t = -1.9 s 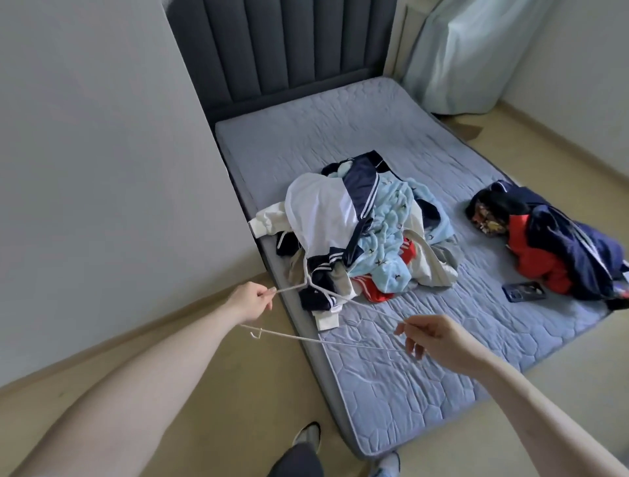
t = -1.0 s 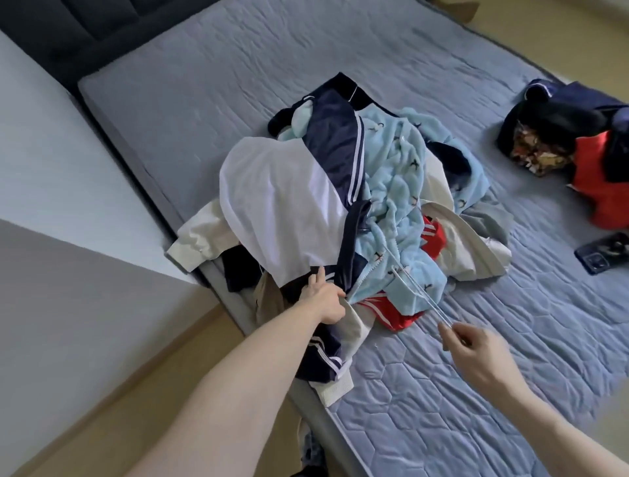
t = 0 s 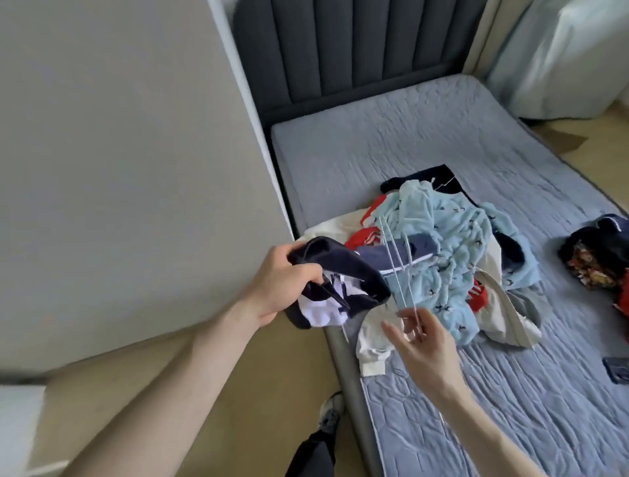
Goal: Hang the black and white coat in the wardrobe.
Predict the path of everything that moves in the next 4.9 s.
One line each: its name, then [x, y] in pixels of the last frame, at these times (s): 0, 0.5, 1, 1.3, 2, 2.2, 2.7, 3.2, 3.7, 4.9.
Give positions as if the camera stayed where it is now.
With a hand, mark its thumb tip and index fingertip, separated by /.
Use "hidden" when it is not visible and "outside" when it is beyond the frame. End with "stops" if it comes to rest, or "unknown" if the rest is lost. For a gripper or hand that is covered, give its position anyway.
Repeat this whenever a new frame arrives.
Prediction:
white wire hanger: [410, 295] outside hidden hidden hidden hidden hidden hidden hidden hidden
black and white zip-up coat: [334, 285] outside outside outside outside outside outside outside outside outside
left hand: [317, 282]/[324, 271] outside unknown
right hand: [383, 324]/[397, 323] outside unknown

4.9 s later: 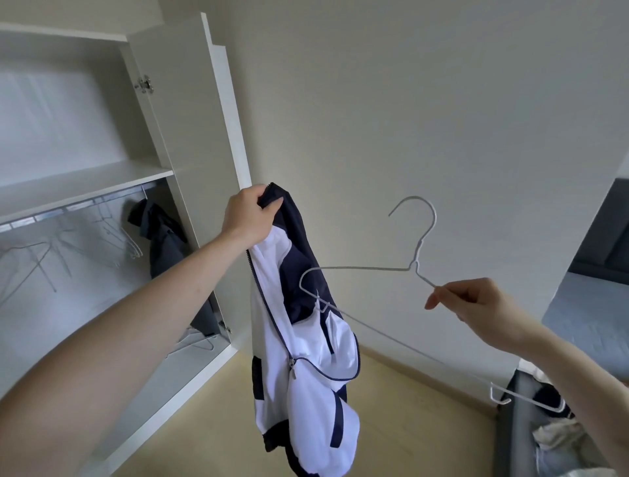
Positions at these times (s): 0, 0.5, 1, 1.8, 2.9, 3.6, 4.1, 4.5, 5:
white wire hanger: [413, 271] [385, 271] [416, 256] [405, 195] [336, 186] [372, 209] [381, 219] [404, 233] [412, 219]
black and white zip-up coat: [300, 339] [312, 338] [339, 322] [331, 315] [346, 292] [356, 317] [364, 322] [382, 360] [358, 331]
left hand: [278, 198]/[263, 212] [337, 190]/[317, 208] [337, 282]/[355, 272] [346, 188]/[321, 196] [263, 206]/[268, 213] [309, 217]/[311, 220] [360, 231]/[358, 225] [343, 278]/[342, 246] [359, 411]/[354, 399]
right hand: [438, 285]/[428, 307] [405, 290]/[398, 314] [407, 281]/[406, 312] [383, 359]/[409, 347] [450, 246]/[449, 242] [426, 259]/[441, 233] [403, 247]/[418, 260] [420, 265]/[437, 281] [414, 264]/[431, 283]

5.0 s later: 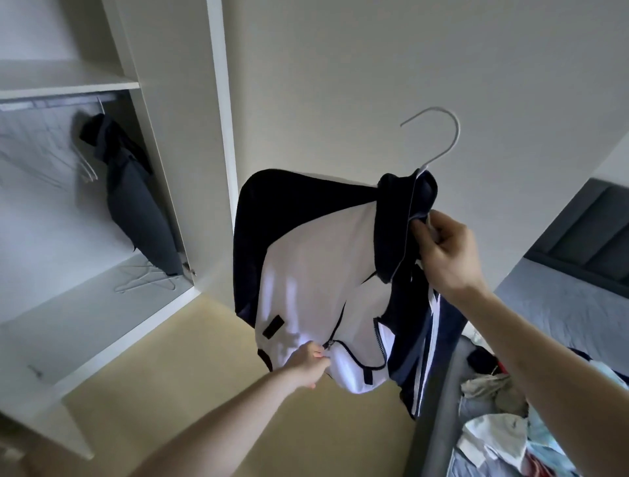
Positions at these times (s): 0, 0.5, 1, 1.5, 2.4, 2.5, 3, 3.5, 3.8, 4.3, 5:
white wire hanger: [417, 177] [408, 158] [394, 191] [435, 202] outside outside outside outside stops
black and white zip-up coat: [339, 285] [334, 275] [348, 296] [359, 295] outside outside outside outside outside outside outside
left hand: [326, 359]/[321, 347] [324, 331]/[328, 337] [312, 321]/[313, 335] [315, 319]/[312, 336] [459, 455]/[464, 473] [471, 474]/outside outside outside outside outside outside
right hand: [413, 223]/[428, 244] [406, 208]/[422, 231] [403, 223]/[417, 243] [439, 235]/[450, 255] [620, 475]/outside outside outside outside outside outside outside

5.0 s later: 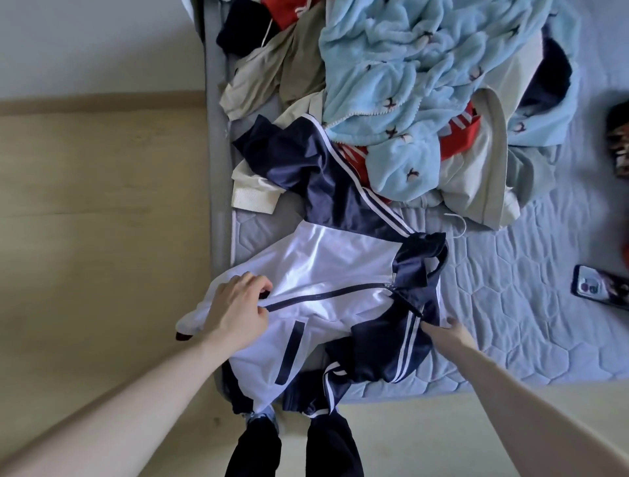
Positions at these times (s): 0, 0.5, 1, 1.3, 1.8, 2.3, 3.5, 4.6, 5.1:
white wire hanger: [445, 241] [450, 243] [430, 231] hidden hidden hidden hidden hidden hidden
black and white zip-up coat: [329, 290] [332, 288] [346, 332] hidden hidden hidden hidden hidden hidden
left hand: [256, 308]/[269, 293] [281, 289]/[294, 276] [245, 360]/[260, 306] unknown
right hand: [420, 324]/[443, 321] [415, 307]/[421, 310] [438, 326]/[478, 365] unknown

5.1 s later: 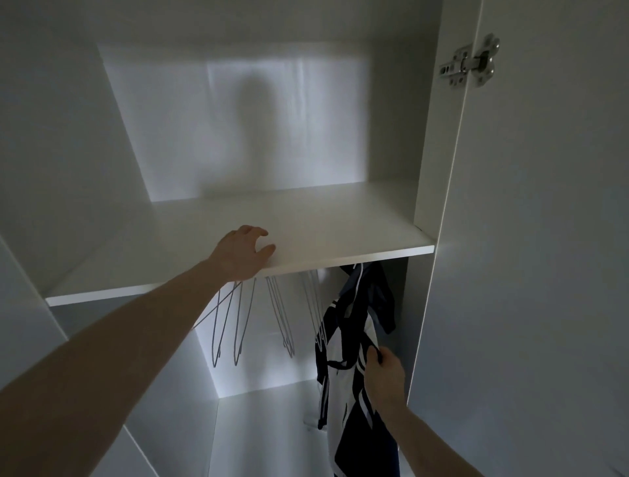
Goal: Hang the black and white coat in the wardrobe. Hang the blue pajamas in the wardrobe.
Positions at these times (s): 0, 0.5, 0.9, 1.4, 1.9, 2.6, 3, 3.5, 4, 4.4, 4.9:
black and white zip-up coat: [352, 379] [338, 355] [348, 346] [348, 344] [327, 343] stops
left hand: [272, 245]/[264, 234] [269, 250]/[270, 241] [275, 250]/[269, 242] [272, 249]/[267, 241] [271, 249]/[268, 243] [311, 384]/[317, 370] outside unknown
right hand: [373, 352]/[374, 368] [367, 306]/[366, 318] [368, 288]/[365, 300] [373, 310]/[372, 314] [362, 332]/[369, 318] [374, 412]/[374, 388] outside unknown

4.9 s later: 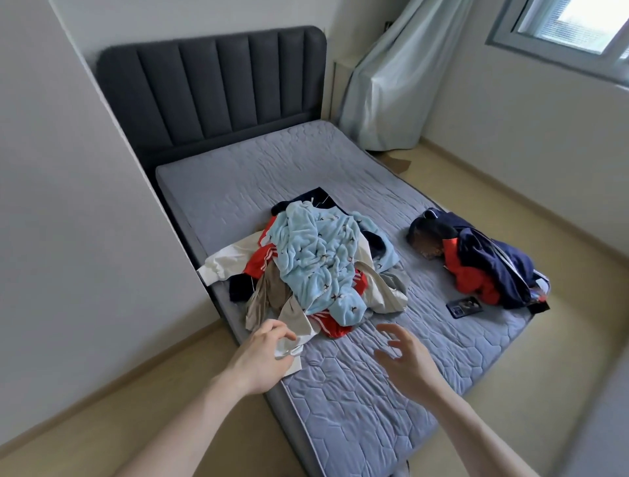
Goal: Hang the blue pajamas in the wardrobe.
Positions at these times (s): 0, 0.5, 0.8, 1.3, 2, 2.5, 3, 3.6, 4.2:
light blue patterned pajamas: [316, 256] [316, 256] [316, 256] [316, 256] [340, 249] [388, 369] [351, 466] [334, 423] [327, 416]
left hand: [293, 354]/[296, 340] [314, 330]/[313, 321] [309, 315]/[309, 307] [318, 311]/[318, 302] [344, 254]/[343, 254] [405, 325]/[396, 308] outside/[300, 469] outside outside
right hand: [376, 348]/[375, 324] [387, 306]/[379, 289] [372, 299]/[367, 283] [359, 311]/[358, 297] [390, 299]/[391, 282] [424, 337]/[412, 305] [396, 356]/[388, 373] [401, 407]/[381, 432] [416, 328]/[408, 334]

